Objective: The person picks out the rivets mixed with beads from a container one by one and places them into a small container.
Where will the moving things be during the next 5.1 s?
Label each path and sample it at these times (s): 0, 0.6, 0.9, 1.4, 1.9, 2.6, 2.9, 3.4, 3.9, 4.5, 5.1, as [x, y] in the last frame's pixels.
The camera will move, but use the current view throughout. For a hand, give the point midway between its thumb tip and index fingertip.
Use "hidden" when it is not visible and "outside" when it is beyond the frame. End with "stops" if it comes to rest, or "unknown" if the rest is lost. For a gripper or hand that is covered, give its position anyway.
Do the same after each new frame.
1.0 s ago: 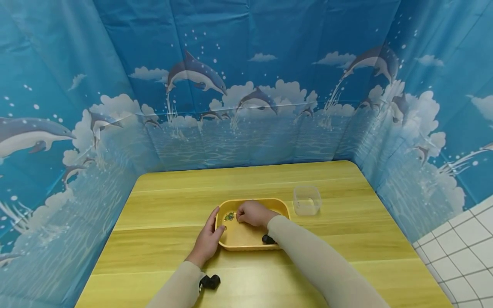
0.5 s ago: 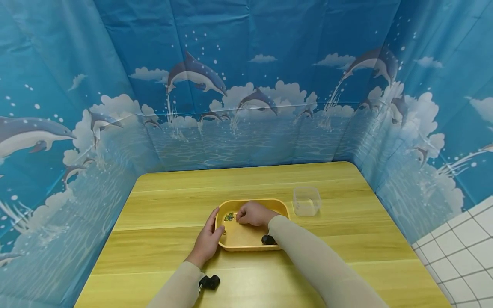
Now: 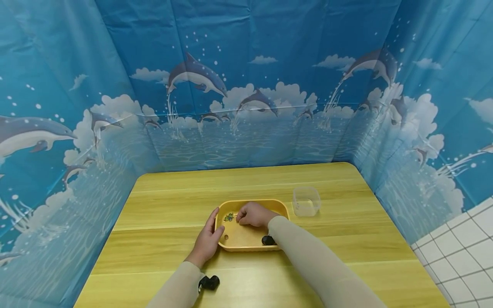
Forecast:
small metal rivet: hidden hidden hidden hidden [238, 219] [245, 207] [257, 199] [284, 186] [300, 191] [304, 194] hidden
right hand: [246, 223] [246, 223] [246, 223] [246, 223] [246, 220] [254, 207] [265, 199] [291, 187] [307, 188] [311, 191] [280, 191]

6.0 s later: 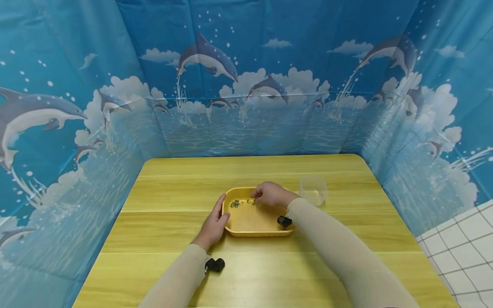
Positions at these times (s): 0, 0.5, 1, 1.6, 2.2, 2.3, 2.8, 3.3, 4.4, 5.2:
right hand: [261, 200] [260, 204] [260, 206] [260, 208] stops

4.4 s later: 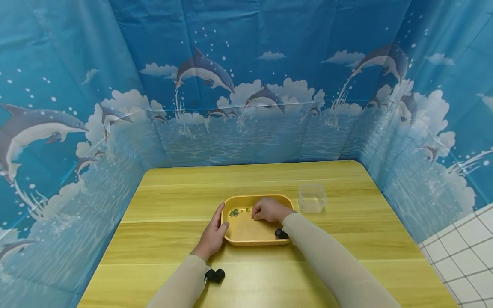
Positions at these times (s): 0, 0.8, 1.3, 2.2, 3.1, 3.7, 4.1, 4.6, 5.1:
small metal rivet: hidden hidden hidden hidden [254, 212] [258, 205] [265, 198] [275, 191] [288, 186]
right hand: [260, 219] [261, 218] [260, 217] [260, 216] [262, 213] [267, 206] [273, 198] [283, 191] [295, 187]

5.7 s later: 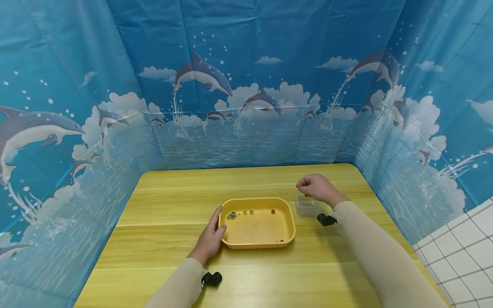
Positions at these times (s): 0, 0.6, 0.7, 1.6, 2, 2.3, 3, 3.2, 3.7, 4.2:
small metal rivet: [297, 188] [306, 190] [306, 190] [309, 191] hidden hidden hidden hidden hidden hidden
right hand: [305, 188] [313, 190] [313, 190] [315, 192] [316, 191] [315, 192] [309, 189] [304, 188] [287, 190] [274, 195]

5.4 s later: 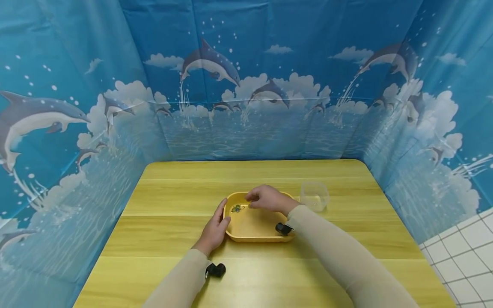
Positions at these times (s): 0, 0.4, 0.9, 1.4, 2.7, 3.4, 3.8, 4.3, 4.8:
right hand: [254, 202] [251, 205] [251, 208] [248, 211] [257, 214] [254, 216] [256, 216] [251, 215] [250, 209]

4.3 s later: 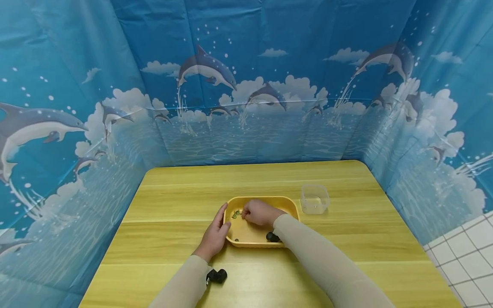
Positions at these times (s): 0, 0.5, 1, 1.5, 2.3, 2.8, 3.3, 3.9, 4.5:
small metal rivet: [243, 216] [240, 212] [244, 205] [248, 200] [263, 189] [286, 181] [305, 182] [311, 186] [313, 187]
right hand: [251, 218] [249, 212] [252, 206] [255, 201] [271, 189] [294, 182] [313, 182] [318, 185] [320, 186]

